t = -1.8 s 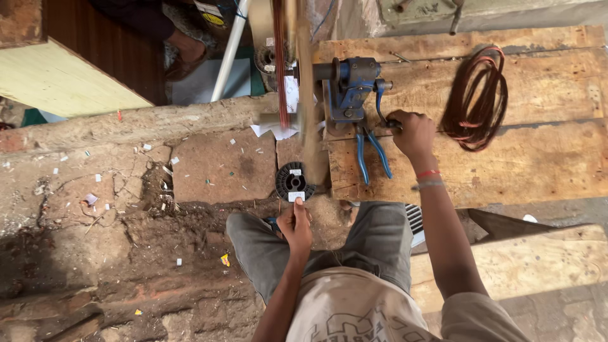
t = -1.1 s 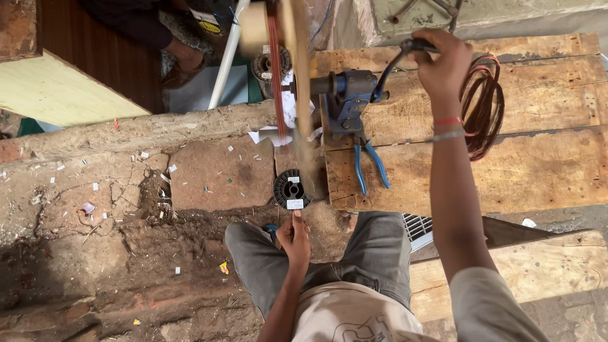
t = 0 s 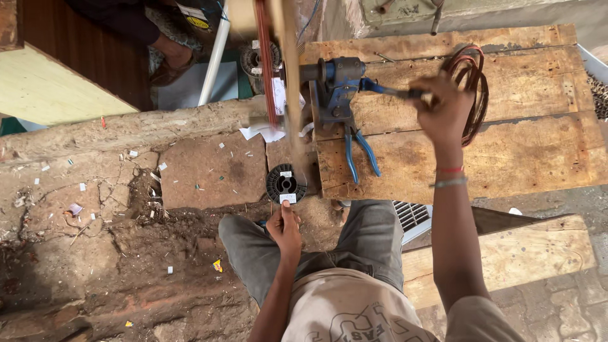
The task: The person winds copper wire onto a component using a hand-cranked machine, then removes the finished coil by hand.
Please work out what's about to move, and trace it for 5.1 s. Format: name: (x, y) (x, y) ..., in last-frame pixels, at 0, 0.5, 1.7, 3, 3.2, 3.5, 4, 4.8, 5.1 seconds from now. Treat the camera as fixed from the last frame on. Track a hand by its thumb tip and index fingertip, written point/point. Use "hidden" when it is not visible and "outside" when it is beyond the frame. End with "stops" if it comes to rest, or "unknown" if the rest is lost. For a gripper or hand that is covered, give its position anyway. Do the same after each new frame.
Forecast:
blue crank with black handle: (399, 92) (374, 41) (386, 35) (395, 53) (380, 39) (373, 67) (379, 123) (370, 52) (369, 100)
right hand: (410, 86)/(412, 83) (380, 42)/(379, 35) (404, 32)/(398, 18) (419, 44)/(408, 39) (397, 35)/(394, 22) (370, 67)/(381, 52) (399, 127)/(392, 123) (379, 46)/(377, 46) (377, 104)/(372, 102)

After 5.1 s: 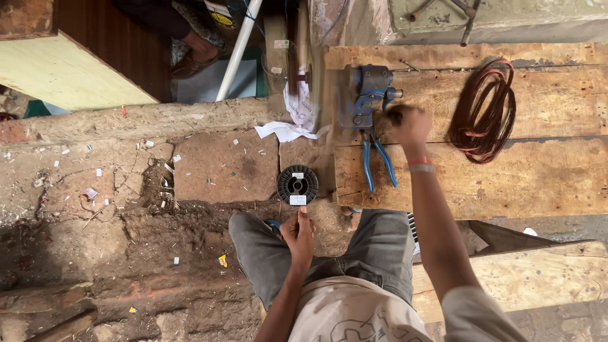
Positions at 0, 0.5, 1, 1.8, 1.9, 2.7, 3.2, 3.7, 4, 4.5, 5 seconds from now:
bundle of copper wire coils: (483, 110) (483, 110) (483, 110) (483, 110) (483, 110) (483, 110) (483, 110) (500, 103) (520, 115) (360, 240) (274, 271)
blue crank with black handle: (389, 110) (427, 111) (401, 50) (426, 117) (434, 88) (397, 99) (401, 124) stops
wooden winding former: (319, 78) (320, 75) (322, 78) (318, 79) (322, 69) (316, 72) (316, 82) (313, 85) (312, 91) stops
left hand: (302, 209)/(309, 229) (303, 211)/(309, 229) (305, 209)/(308, 229) (305, 208)/(311, 229) (304, 208)/(309, 230) (298, 171)/(296, 193) (290, 143)/(302, 148) (297, 109)/(255, 82) (286, 136)/(244, 114) (339, 238)/(318, 182) (236, 253)/(239, 239)
right hand: (396, 113)/(391, 111) (444, 100)/(444, 98) (410, 46)/(410, 40) (443, 110)/(439, 106) (450, 76)/(448, 72) (397, 102)/(407, 97) (455, 105)/(461, 96) (462, 115)/(484, 118) (505, 114)/(492, 124) (389, 258)/(374, 260) (332, 271)/(334, 263)

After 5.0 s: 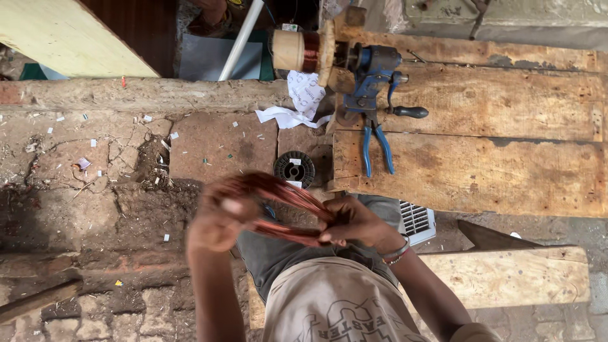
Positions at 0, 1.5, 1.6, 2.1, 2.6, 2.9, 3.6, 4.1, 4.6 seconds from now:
bundle of copper wire coils: (274, 209) hidden hidden hidden hidden hidden hidden hidden outside
wooden winding former: (325, 53) (325, 53) (325, 53) (325, 53) (320, 41) (320, 33) (304, 53) (309, 61) (313, 67)
left hand: (234, 205)/(238, 192) (207, 191)/(212, 188) (219, 167)/(223, 163) (279, 77)/(257, 35) (309, 64)/(310, 43) (308, 42)/(306, 28) (277, 28)/(282, 11) (277, 27)/(285, 11) (279, 37)/(281, 13)
right hand: (323, 233)/(325, 227) (290, 195)/(283, 184) (321, 194)/(314, 187) (399, 107)/(396, 99) (357, 19)/(354, 20) (328, 34)/(318, 3) (289, 4)/outside (293, 23)/(298, 26) (290, 27)/(293, 21)

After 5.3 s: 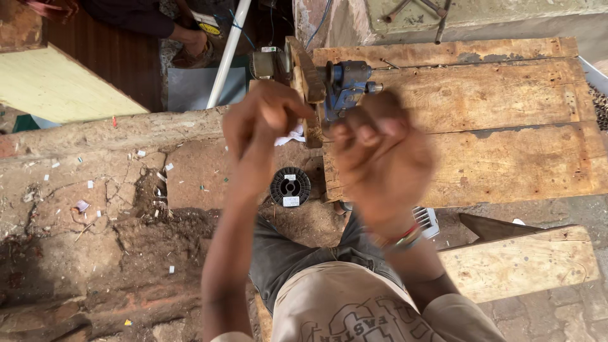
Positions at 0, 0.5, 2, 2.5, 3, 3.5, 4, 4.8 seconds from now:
copper wire coil: (287, 84) (287, 84) (285, 56) (275, 68) (274, 60) (235, 80) (283, 168) (313, 166)
left hand: (278, 107)/(289, 125) (329, 190)/(308, 158) (284, 14)/(288, 30) outside/(272, 7) outside/(269, 3) outside (262, 149)/(272, 168) (303, 168)/(303, 165)
right hand: (319, 189)/(318, 179) (332, 164)/(334, 163) (288, 120)/(288, 84) (286, 119)/(273, 120) (283, 115)/(267, 109) (269, 119)/(262, 118) (285, 170)/(286, 174) (335, 160)/(321, 153)

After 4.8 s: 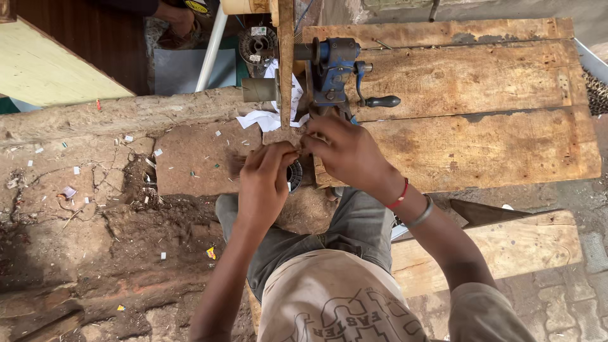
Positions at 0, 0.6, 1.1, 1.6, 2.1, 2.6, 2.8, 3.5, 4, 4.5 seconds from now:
copper wire coil: (298, 152) (301, 154) (296, 153) (291, 163) (287, 156) (500, 71) (464, 91) (475, 98) stops
blue crank with black handle: (374, 102) (374, 102) (374, 102) (374, 102) (374, 102) (374, 102) (374, 102) (378, 106) (392, 88) (387, 42)
wooden winding former: (283, 52) (283, 52) (283, 52) (283, 52) (283, 52) (283, 52) (283, 52) (298, 48) (298, 56) (293, 43)
left hand: (289, 155)/(289, 152) (278, 148)/(289, 138) (279, 157)/(284, 154) (277, 161)/(284, 157) (239, 147)/(227, 118) (281, 136)/(266, 100) (265, 98)/(236, 77) (280, 168)/(293, 186) (283, 176)/(291, 198) (281, 177)/(290, 196)
right hand: (323, 146)/(308, 140) (303, 132)/(300, 138) (296, 138)/(297, 141) (296, 158)/(296, 164) (334, 181)/(334, 185) (500, 123)/(502, 116) (455, 117)/(457, 106) (364, 88)/(365, 100) (379, 77)/(384, 87) outside

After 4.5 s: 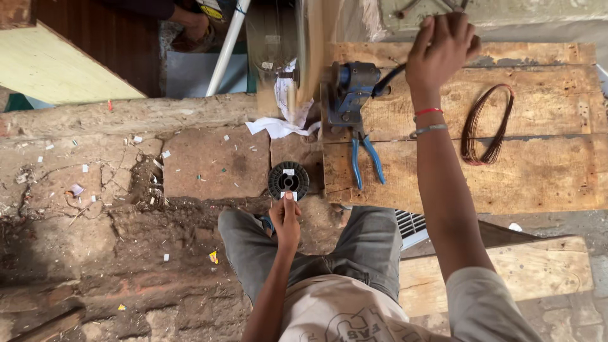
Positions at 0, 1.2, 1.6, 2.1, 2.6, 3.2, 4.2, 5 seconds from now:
blue crank with black handle: (401, 68) (382, 131) (411, 112) (396, 50) (386, 99) (401, 117) (383, 99) (408, 74)
wooden winding former: (306, 65) (306, 82) (306, 76) (307, 80) (304, 77) (304, 83) (303, 77) (300, 73)
right hand: (432, 19)/(427, 25) (383, 141)/(386, 132) (425, 108)/(424, 106) (414, 42)/(408, 35) (384, 101)/(379, 99) (419, 125)/(415, 119) (384, 104)/(378, 98) (432, 67)/(423, 62)

